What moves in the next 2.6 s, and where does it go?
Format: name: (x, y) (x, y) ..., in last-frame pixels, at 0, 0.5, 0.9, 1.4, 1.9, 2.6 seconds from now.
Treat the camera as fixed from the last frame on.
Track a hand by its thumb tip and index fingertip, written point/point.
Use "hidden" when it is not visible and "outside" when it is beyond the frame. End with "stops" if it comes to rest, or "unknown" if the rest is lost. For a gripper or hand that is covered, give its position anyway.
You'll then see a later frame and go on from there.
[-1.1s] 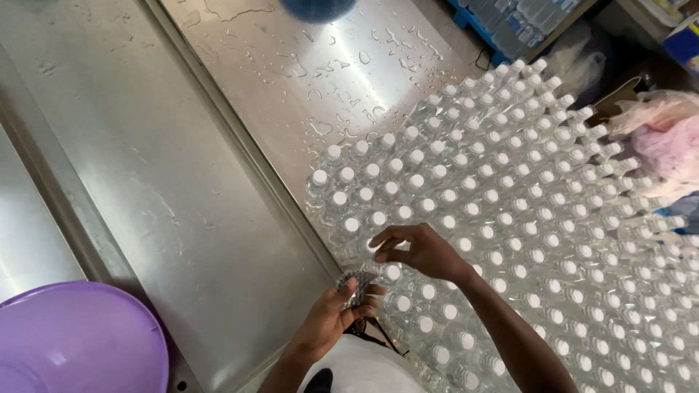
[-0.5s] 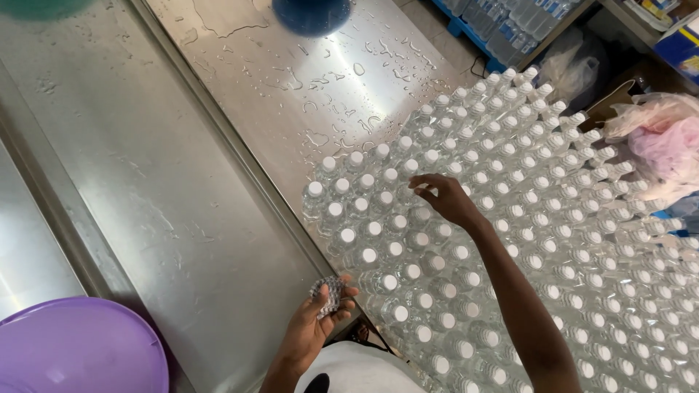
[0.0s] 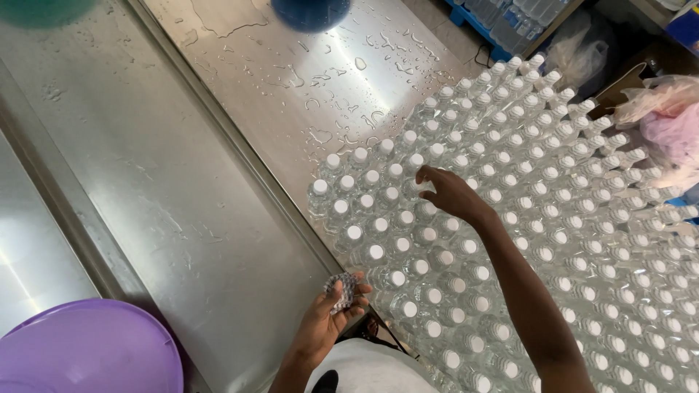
bunch of patterned plastic cap seals: (341, 291) (366, 289) (360, 299) (355, 308) (339, 315) (358, 303)
clear plastic cap seal: hidden hidden (405, 240) (442, 168) (447, 174) hidden
left hand: (337, 284)/(359, 275) (366, 280)/(392, 279) (359, 293)/(378, 282) (351, 300)/(371, 289) (335, 309)/(357, 295) (352, 298)/(378, 285)
right hand: (420, 195)/(418, 184) (375, 283)/(367, 270) (406, 243)/(400, 233) (440, 170)/(434, 163) (438, 182)/(444, 171) (390, 273)/(381, 255)

